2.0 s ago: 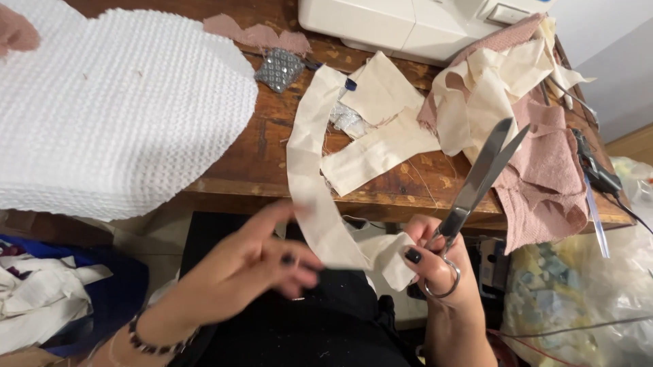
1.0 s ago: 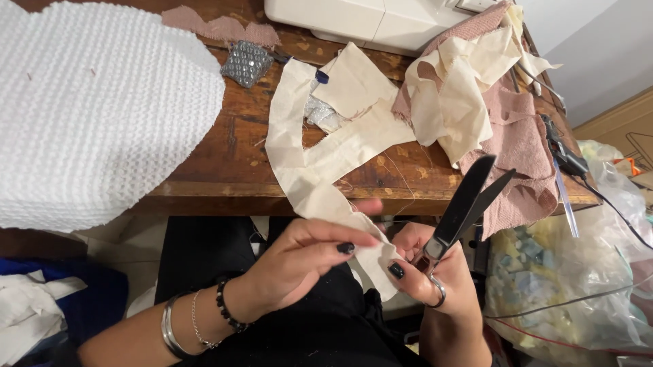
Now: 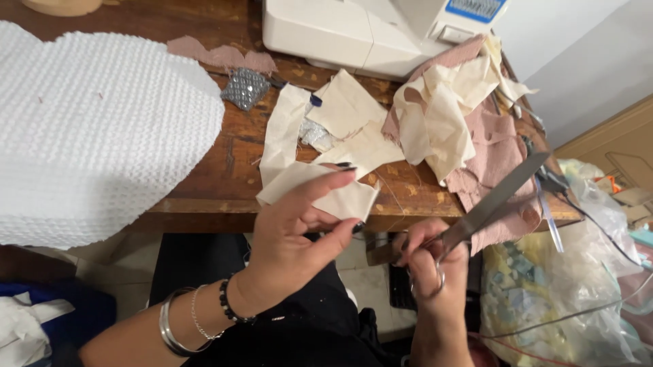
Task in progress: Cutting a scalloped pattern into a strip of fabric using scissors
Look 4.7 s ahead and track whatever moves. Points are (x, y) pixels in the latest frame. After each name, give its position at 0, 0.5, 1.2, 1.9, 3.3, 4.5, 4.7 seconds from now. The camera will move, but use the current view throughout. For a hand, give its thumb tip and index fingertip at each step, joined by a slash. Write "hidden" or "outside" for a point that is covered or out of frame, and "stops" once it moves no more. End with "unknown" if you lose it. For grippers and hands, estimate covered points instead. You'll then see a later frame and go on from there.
large metal scissors: (464, 228) (367, 242) (361, 243) (357, 247) (363, 257) (356, 286) (355, 289)
long cream fabric strip: (294, 178) (287, 157) (277, 160) (270, 163) (285, 167) (279, 177) (279, 177)
left hand: (354, 224)/(350, 180) (349, 215)/(342, 161) (342, 213)/(331, 162) (350, 214)/(324, 159) (338, 235)/(360, 174) (314, 261)/(374, 222) (309, 262)/(372, 227)
right hand: (418, 259)/(407, 248) (371, 298)/(345, 286) (355, 290)/(352, 289) (344, 292)/(346, 295) (352, 306)/(358, 306) (349, 333)/(359, 323) (346, 333)/(357, 324)

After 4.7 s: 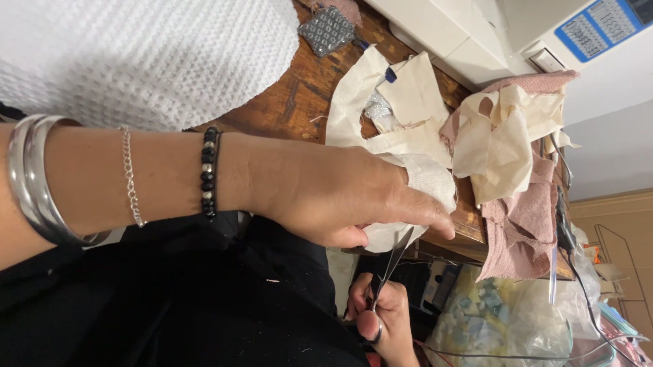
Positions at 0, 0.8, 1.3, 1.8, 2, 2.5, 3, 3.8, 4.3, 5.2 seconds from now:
large metal scissors: (381, 282) (365, 288) (362, 289) (360, 288) (359, 287) (360, 281) (366, 264) (366, 249) (365, 253) (378, 261)
long cream fabric strip: (359, 143) (335, 120) (335, 129) (333, 137) (334, 141) (361, 150) (361, 148) (359, 144) (357, 145) (356, 150)
left hand: (360, 243)/(447, 232) (335, 221)/(408, 258) (333, 225)/(398, 270) (327, 260)/(401, 266) (347, 241)/(386, 240) (357, 221)/(395, 201) (377, 223)/(393, 186) (380, 213)/(385, 178) (379, 213)/(388, 178) (379, 222)/(412, 197)
right hand: (370, 325)/(365, 315) (357, 330)/(361, 329) (358, 332)/(360, 322) (356, 330)/(360, 324) (356, 331)/(360, 324) (359, 327)/(358, 321) (362, 309)/(349, 304) (354, 293)/(338, 296) (356, 298)/(342, 296) (369, 306)/(356, 303)

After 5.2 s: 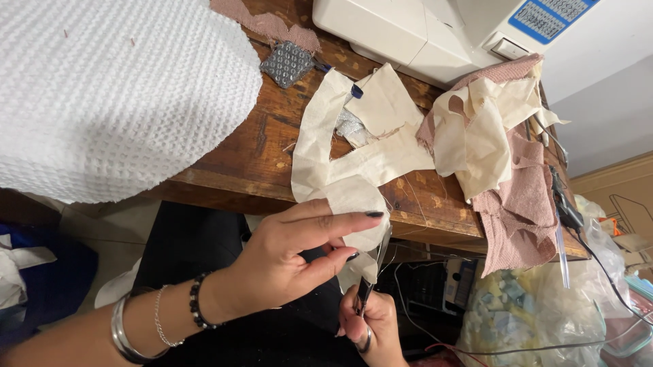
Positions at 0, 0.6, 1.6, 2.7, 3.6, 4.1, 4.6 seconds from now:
large metal scissors: (367, 281) (367, 285) (367, 299) (361, 310) (356, 310) (359, 310) (366, 300)
long cream fabric strip: (316, 183) (318, 177) (315, 185) (309, 198) (315, 201) (309, 198) (320, 188)
left hand: (352, 248)/(374, 221) (339, 247)/(384, 222) (314, 261)/(384, 252) (292, 268)/(368, 274) (286, 273)/(363, 284) (308, 298)/(356, 269) (346, 251)/(357, 233)
right hand: (359, 331)/(355, 326) (357, 333)/(356, 333) (362, 352)/(364, 344) (359, 355)/(363, 347) (362, 355)/(370, 348) (359, 351)/(371, 347) (367, 347)/(360, 343)

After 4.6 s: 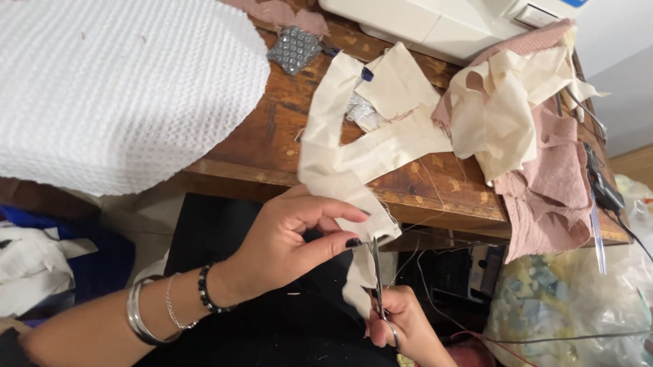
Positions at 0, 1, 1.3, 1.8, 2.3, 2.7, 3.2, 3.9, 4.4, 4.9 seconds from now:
large metal scissors: (379, 287) (373, 267) (374, 266) (374, 271) (377, 277) (381, 275) (381, 281) (379, 292) (374, 290) (370, 291)
left hand: (352, 239)/(363, 220) (372, 234)/(370, 215) (371, 231)/(369, 213) (359, 230)/(371, 209) (350, 245)/(373, 224) (350, 240)/(378, 217) (337, 245)/(385, 223) (309, 248)/(377, 240) (299, 253)/(372, 251) (295, 255)/(373, 253)
right hand: (379, 334)/(374, 330) (368, 308)/(358, 310) (367, 308)/(358, 313) (367, 312)/(361, 323) (368, 316)/(367, 311) (370, 319)/(370, 320) (373, 331)/(374, 328) (374, 339)/(380, 335) (373, 337)/(380, 330) (373, 336)/(384, 330)

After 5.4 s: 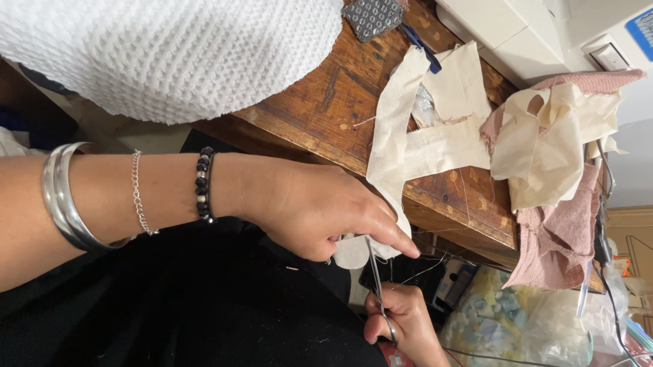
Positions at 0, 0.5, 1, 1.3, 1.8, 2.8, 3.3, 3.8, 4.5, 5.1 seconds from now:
large metal scissors: (377, 285) (380, 282) (391, 275) (397, 275) (396, 271) (397, 268) (398, 269) (396, 272) (395, 279) (396, 281)
long cream fabric strip: (388, 175) (396, 172) (408, 168) (404, 166) (396, 167) (395, 163) (398, 167) (410, 167) (416, 172) (420, 178)
left hand: (331, 235)/(416, 258) (358, 253)/(443, 228) (403, 226)/(447, 223) (404, 232)/(438, 220) (414, 234)/(439, 208) (416, 228)/(437, 205) (405, 240)/(432, 220) (395, 230)/(438, 215) (378, 234)/(443, 227) (380, 247)/(451, 233)
right hand: (376, 330)/(382, 320) (382, 325)/(374, 319) (389, 325)/(372, 319) (396, 326)/(376, 316) (389, 314)/(376, 303) (390, 310)/(366, 308) (392, 314)/(375, 304) (386, 316)/(374, 314) (390, 327)/(380, 318) (389, 326)/(382, 318)

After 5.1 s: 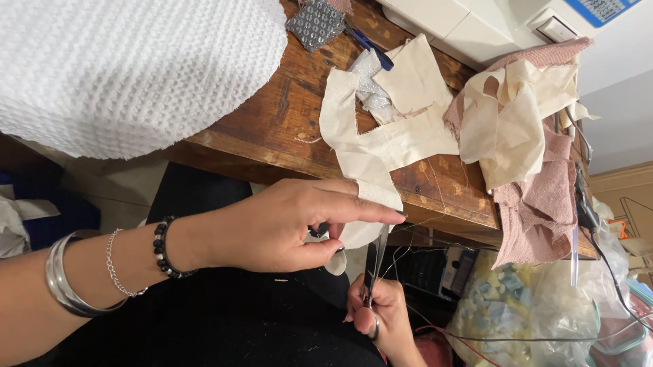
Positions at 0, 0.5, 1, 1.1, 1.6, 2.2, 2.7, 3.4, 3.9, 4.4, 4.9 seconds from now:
large metal scissors: (371, 275) (372, 277) (371, 283) (370, 281) (367, 287) (362, 287) (363, 286) (377, 271) (375, 266) stops
long cream fabric strip: (364, 170) (369, 171) (362, 174) (363, 182) (366, 189) (371, 201) (376, 198) (369, 174) (363, 172) (352, 172) (351, 175)
left hand: (337, 243)/(399, 220) (322, 236)/(398, 225) (312, 238)/(396, 235) (308, 243)/(394, 244) (295, 239)/(390, 243) (293, 246)/(388, 260) (306, 277)/(388, 244) (367, 227)/(396, 202) (379, 238)/(397, 208) (379, 231)/(387, 202) (377, 230)/(385, 208)
right hand: (365, 320)/(365, 314) (366, 326)/(363, 322) (368, 329)/(369, 326) (366, 327)/(368, 324) (372, 331)/(373, 324) (365, 332)/(371, 323) (364, 329)/(371, 322) (378, 320)/(366, 312) (369, 311)/(360, 301) (362, 302)/(357, 297) (366, 304)/(353, 305)

